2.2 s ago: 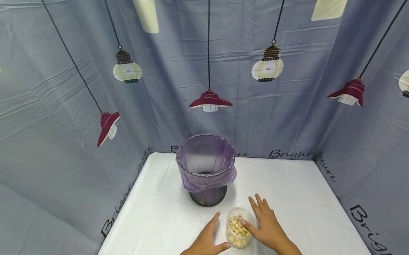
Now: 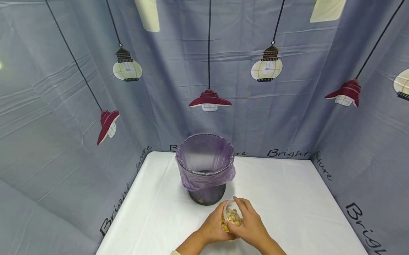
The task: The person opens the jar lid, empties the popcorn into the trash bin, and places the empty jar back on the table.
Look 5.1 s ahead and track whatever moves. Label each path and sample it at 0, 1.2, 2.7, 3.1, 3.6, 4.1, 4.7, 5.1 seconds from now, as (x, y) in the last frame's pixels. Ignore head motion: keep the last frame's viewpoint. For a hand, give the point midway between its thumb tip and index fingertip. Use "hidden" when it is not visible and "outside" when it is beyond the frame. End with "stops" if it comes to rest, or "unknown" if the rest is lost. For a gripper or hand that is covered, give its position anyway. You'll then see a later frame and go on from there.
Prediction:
clear plastic jar: (229, 222) (229, 225) (228, 234) (228, 238) (229, 234) stops
clear round jar lid: (235, 212) (237, 213) (238, 216) (238, 223) (249, 211) (277, 210) (280, 214) (281, 214)
yellow popcorn: (229, 222) (228, 227) (227, 237) (226, 241) (226, 239) stops
left hand: (240, 218) (240, 222) (240, 226) (241, 231) (238, 227) stops
right hand: (233, 210) (238, 208) (236, 214) (238, 224) (246, 209) (278, 206) (278, 208) (258, 168)

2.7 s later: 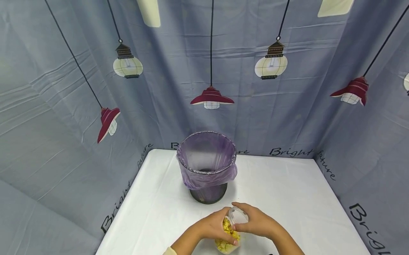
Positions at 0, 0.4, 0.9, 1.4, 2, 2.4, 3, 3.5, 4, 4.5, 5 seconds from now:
clear plastic jar: (229, 234) (229, 238) (230, 234) (231, 233) (232, 233) (230, 233) (227, 232) (209, 229) (167, 184) (165, 147) (183, 146)
clear round jar lid: (239, 217) (240, 224) (250, 211) (279, 210) (282, 214) (283, 214) (285, 215) stops
yellow popcorn: (228, 237) (227, 241) (227, 239) (228, 239) (228, 239) (227, 238) (224, 237) (206, 234) (166, 190) (163, 151) (181, 149)
left hand: (242, 226) (243, 232) (239, 227) (238, 227) (239, 227) (238, 226) (234, 226) (216, 220) (172, 178) (170, 146) (189, 145)
right hand: (237, 214) (239, 224) (248, 209) (280, 206) (280, 207) (261, 167) (233, 153) stops

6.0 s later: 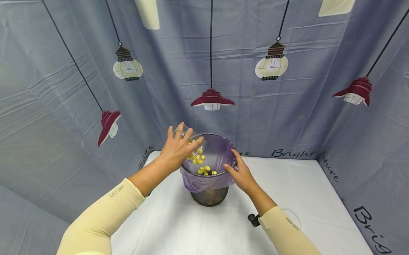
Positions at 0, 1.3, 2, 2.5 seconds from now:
clear plastic jar: (190, 142) (175, 137) (177, 212) (224, 236)
yellow popcorn: (201, 162) (210, 195) stops
left hand: (196, 147) (181, 139) (181, 210) (226, 234)

